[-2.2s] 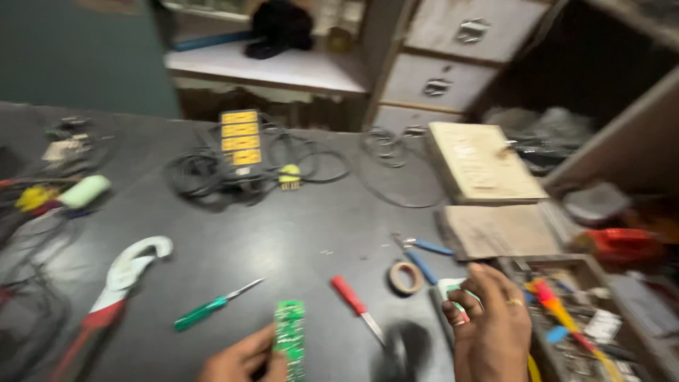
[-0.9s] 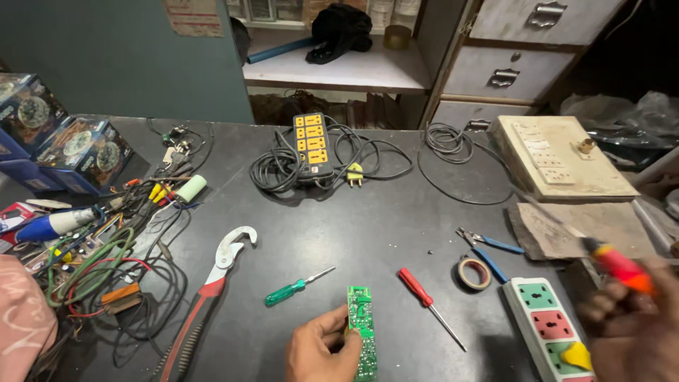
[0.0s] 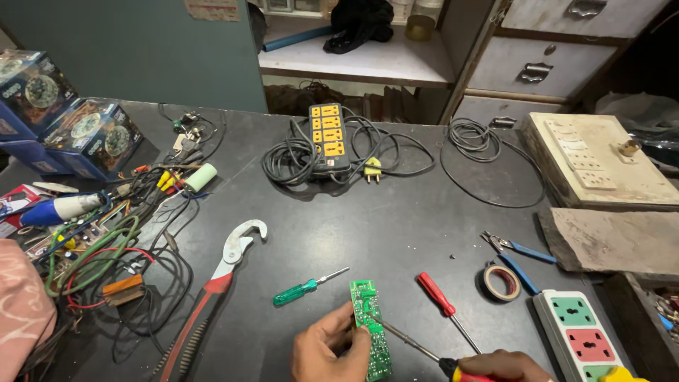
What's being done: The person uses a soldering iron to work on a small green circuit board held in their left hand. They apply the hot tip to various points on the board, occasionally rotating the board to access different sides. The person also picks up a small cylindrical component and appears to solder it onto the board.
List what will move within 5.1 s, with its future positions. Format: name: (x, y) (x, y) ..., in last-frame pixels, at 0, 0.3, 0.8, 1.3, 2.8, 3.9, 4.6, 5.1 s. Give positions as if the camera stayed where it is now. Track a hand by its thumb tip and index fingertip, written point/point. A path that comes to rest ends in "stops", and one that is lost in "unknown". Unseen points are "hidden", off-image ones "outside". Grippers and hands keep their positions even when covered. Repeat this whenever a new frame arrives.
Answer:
red and yellow soldering iron: (460, 375) (453, 371) (456, 367) (449, 369) stops
right hand: (483, 377)/(475, 357) (462, 364)/(473, 361) (471, 353)/(479, 362) (458, 358)/(465, 361) (452, 356)/(460, 361) (453, 354)/(463, 362) stops

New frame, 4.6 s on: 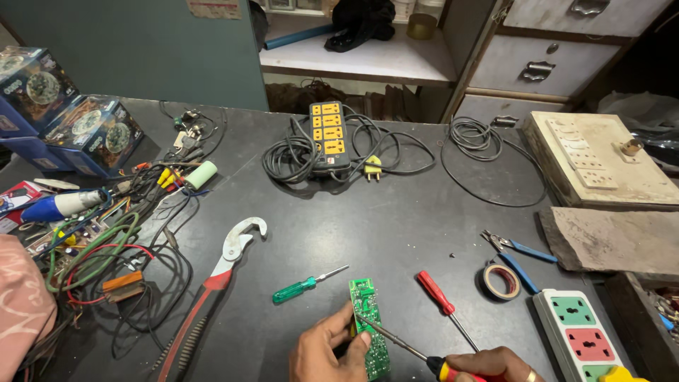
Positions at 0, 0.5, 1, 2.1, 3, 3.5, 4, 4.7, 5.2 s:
right hand: (456, 353)/(465, 360) (456, 353)/(466, 360) (458, 352)/(467, 361) (464, 349)/(470, 361) (471, 355)/(471, 354) (472, 354)/(473, 354) (462, 348)/(465, 355) (470, 351)/(470, 353) (463, 344)/(470, 356)

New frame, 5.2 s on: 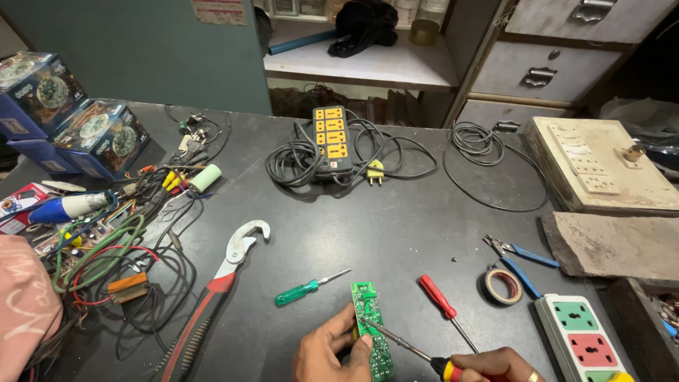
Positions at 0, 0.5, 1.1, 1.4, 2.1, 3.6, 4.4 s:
red and yellow soldering iron: (452, 371) (452, 372) (449, 372) (441, 378) (439, 379) (438, 379) (448, 375)
right hand: (465, 350)/(471, 361) (464, 356)/(470, 361) (457, 354)/(464, 358) (455, 365)/(464, 366) (458, 363)/(463, 355) (451, 378)/(447, 371) (455, 367)/(454, 365)

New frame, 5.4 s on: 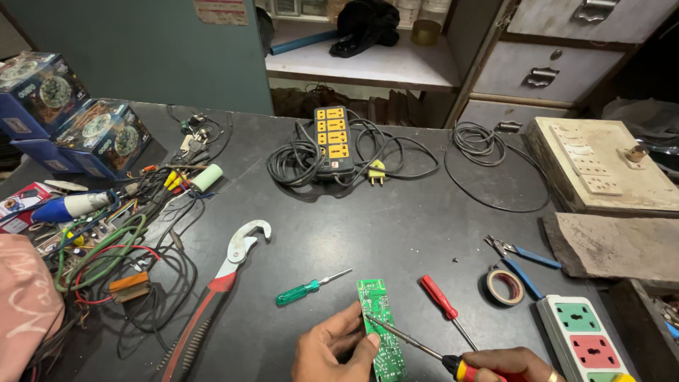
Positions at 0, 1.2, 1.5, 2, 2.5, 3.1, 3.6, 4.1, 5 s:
red and yellow soldering iron: (465, 371) (443, 377) (444, 377) (442, 377) (446, 377) (441, 379) stops
left hand: (373, 335)/(362, 300) (366, 336)/(351, 296) stops
right hand: (478, 359)/(482, 363) (459, 377)/(456, 366) (459, 377)/(458, 368) (459, 377)/(459, 369) (463, 377)/(463, 371) (459, 377)/(460, 373) (459, 377)/(460, 376) (459, 376)/(461, 377) (454, 374)/(457, 377)

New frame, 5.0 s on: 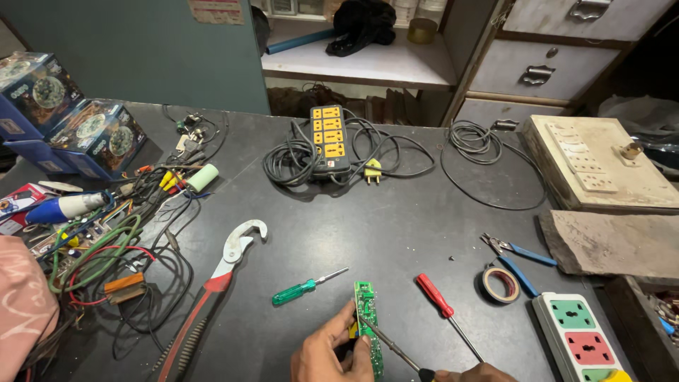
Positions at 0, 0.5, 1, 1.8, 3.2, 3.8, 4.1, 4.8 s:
green circuit board: (368, 330) (369, 328) (369, 328) (411, 318) (423, 327) (431, 327) (444, 330) (401, 316)
red and yellow soldering iron: (435, 378) (492, 341) (494, 338) (461, 273) (460, 270) (469, 271) (477, 275) (472, 276)
left hand: (365, 337)/(349, 297) (365, 337)/(343, 296) (365, 336)/(338, 296) (398, 330)/(358, 268) (436, 362)/(404, 297) outside/(405, 291) outside/(433, 320) (363, 310)/(377, 321)
right hand: (452, 370)/(455, 374) (516, 342)/(513, 340) (520, 340)/(513, 335) (448, 300)/(462, 277) (495, 299)/(473, 268) (486, 285)/(479, 274) (495, 280)/(485, 276) (436, 313)/(463, 272)

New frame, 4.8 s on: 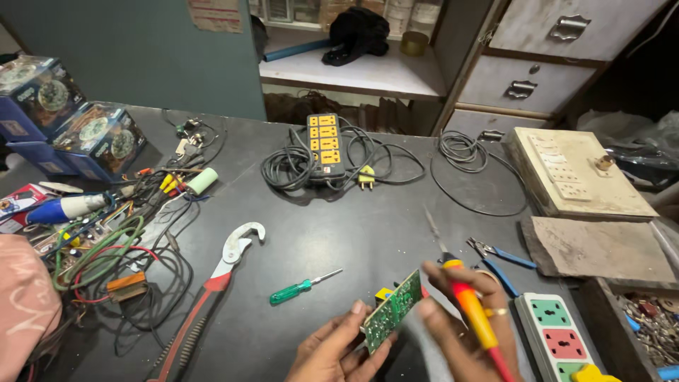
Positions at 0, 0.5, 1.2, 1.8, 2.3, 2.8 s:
green circuit board: (392, 311) (395, 325) (386, 319) (370, 327) (343, 334) (325, 341)
red and yellow soldering iron: (456, 273) (420, 290) (414, 289) (449, 282) (451, 308) hidden
left hand: (356, 306)/(369, 317) (351, 308)/(369, 319) (376, 302)/(376, 300) (337, 295)/(359, 294) (320, 302)/(337, 302) (300, 304)/(323, 323)
right hand: (423, 306)/(448, 270) (379, 349)/(408, 300) (391, 345)/(413, 303) (482, 290)/(444, 286) (480, 314)/(464, 305) unknown

